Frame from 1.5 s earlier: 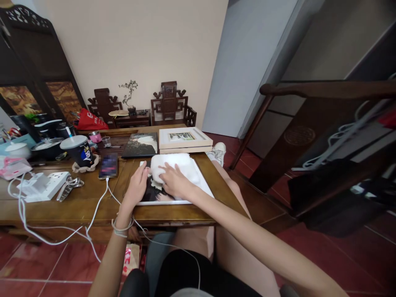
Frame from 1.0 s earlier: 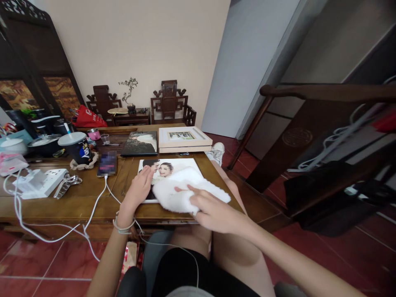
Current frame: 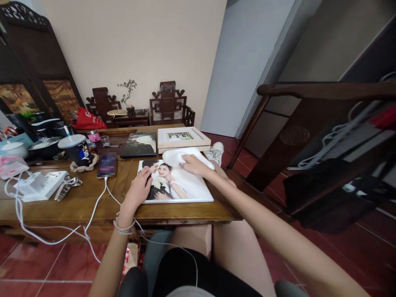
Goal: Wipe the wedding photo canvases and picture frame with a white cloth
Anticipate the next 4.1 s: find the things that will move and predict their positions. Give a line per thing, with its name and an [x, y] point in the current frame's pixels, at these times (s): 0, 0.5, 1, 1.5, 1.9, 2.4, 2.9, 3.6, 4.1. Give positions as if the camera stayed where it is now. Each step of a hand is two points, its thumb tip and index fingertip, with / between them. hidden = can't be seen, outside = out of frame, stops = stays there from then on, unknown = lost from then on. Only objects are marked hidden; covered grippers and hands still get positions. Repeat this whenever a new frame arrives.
white fluffy cloth: [187, 160] [205, 187] [192, 162] [203, 183] [200, 179] [192, 163] [197, 185] [193, 177] [183, 169]
right hand: [182, 164]/[179, 167] [207, 207]/[202, 214] [190, 169]/[187, 172] [203, 198]/[197, 203] [197, 199]/[191, 203] [190, 175]/[186, 178] [197, 208]/[189, 212] [190, 199]/[183, 201] [177, 184]/[171, 185]

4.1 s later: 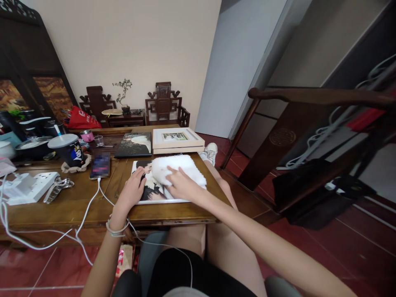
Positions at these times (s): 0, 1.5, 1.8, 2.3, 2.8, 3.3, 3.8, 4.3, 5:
white fluffy cloth: [177, 170] [171, 170] [184, 194] [172, 171] [173, 186] [156, 159] [179, 160] [195, 191] [182, 158]
right hand: [171, 185]/[166, 186] [163, 184]/[159, 185] [189, 221]/[181, 227] [165, 183]/[161, 185] [182, 206]/[178, 211] [151, 166]/[147, 169] [175, 163]/[173, 166] [199, 214]/[194, 220] [179, 165]/[177, 169]

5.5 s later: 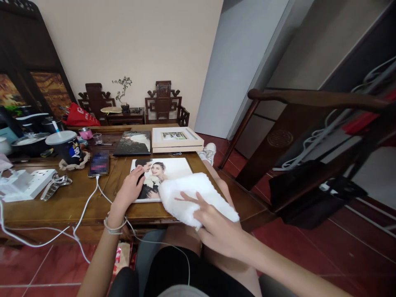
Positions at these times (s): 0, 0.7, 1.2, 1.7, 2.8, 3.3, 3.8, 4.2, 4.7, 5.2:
white fluffy cloth: [194, 197] [179, 166] [175, 177] [170, 172] [163, 183] [179, 168] [183, 166] [187, 164] [188, 177] [180, 159]
left hand: [144, 176]/[147, 170] [144, 177]/[147, 169] [144, 176]/[146, 169] [141, 176]/[145, 168] [139, 167]/[141, 161] [144, 176]/[147, 170] stops
right hand: [200, 222]/[194, 230] [173, 180]/[170, 183] [170, 197]/[162, 195] [159, 193]/[157, 191] [156, 209]/[160, 212] [167, 178]/[169, 184] unknown

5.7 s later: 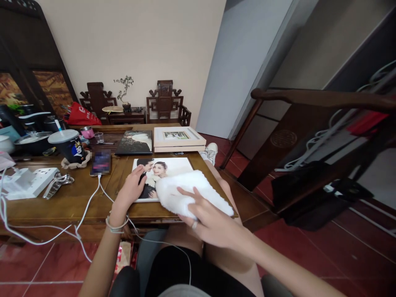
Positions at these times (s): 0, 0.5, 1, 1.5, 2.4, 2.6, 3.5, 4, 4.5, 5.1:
white fluffy cloth: [191, 192] [182, 159] [191, 197] [175, 157] [175, 175] [171, 160] [175, 172] [179, 190] [177, 168] [179, 178]
right hand: [183, 214]/[186, 223] [170, 163]/[172, 168] [183, 222]/[184, 230] [164, 162]/[166, 167] [163, 188]/[162, 189] [157, 168]/[158, 169] [162, 186]/[161, 186] [171, 214]/[171, 219] [162, 179]/[163, 181] [175, 193]/[179, 198]

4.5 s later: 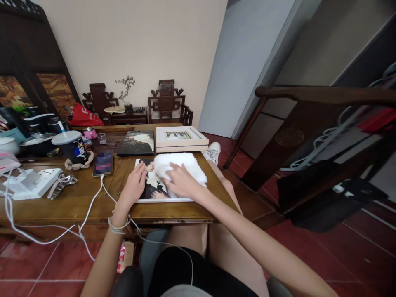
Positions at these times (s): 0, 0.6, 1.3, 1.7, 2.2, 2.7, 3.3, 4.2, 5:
white fluffy cloth: [179, 168] [182, 179] [164, 159] [193, 167] [191, 169] [192, 169] [190, 169] [194, 187] [195, 188]
right hand: [164, 180]/[166, 181] [177, 194]/[182, 198] [155, 160]/[155, 165] [183, 175]/[187, 183] [180, 177]/[185, 184] [181, 179]/[185, 186] [179, 178]/[183, 184] [184, 205]/[187, 213] [185, 208]/[186, 213]

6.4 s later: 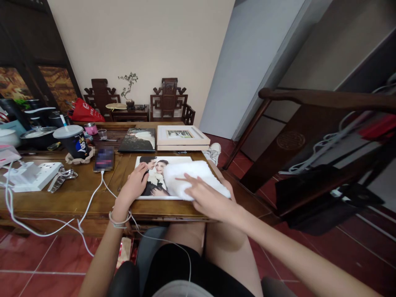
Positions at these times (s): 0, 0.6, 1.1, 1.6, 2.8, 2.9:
white fluffy cloth: [194, 179] [191, 173] [183, 167] [181, 170] [182, 195] [185, 192]
right hand: [199, 198]/[187, 201] [195, 191]/[184, 193] [178, 181]/[174, 184] [178, 187]/[170, 187] [185, 219]/[167, 217] [192, 219]/[174, 219]

